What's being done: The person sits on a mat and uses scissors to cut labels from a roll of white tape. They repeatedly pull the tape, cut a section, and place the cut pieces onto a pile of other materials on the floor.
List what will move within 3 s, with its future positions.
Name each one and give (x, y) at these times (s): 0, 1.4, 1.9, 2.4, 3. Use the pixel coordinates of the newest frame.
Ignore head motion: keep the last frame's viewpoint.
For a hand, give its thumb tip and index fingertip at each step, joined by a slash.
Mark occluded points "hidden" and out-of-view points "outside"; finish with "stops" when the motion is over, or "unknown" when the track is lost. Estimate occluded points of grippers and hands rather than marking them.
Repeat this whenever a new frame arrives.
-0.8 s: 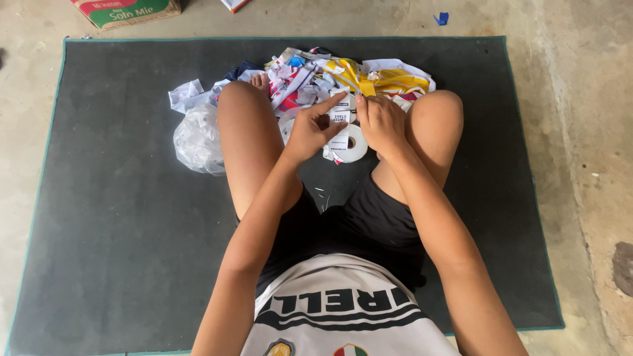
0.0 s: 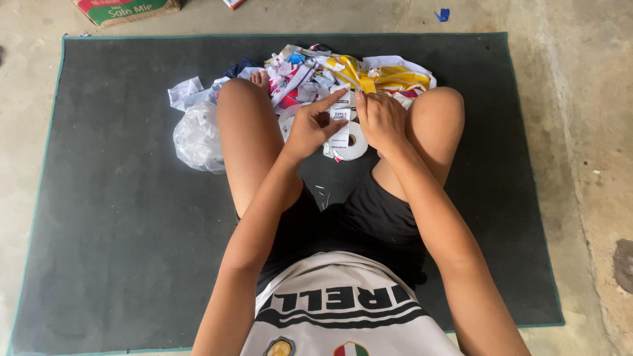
right hand: (356, 93)/(363, 113) (354, 92)/(362, 112) (354, 93)/(360, 109) (353, 93)/(360, 106) (387, 78)/(366, 96)

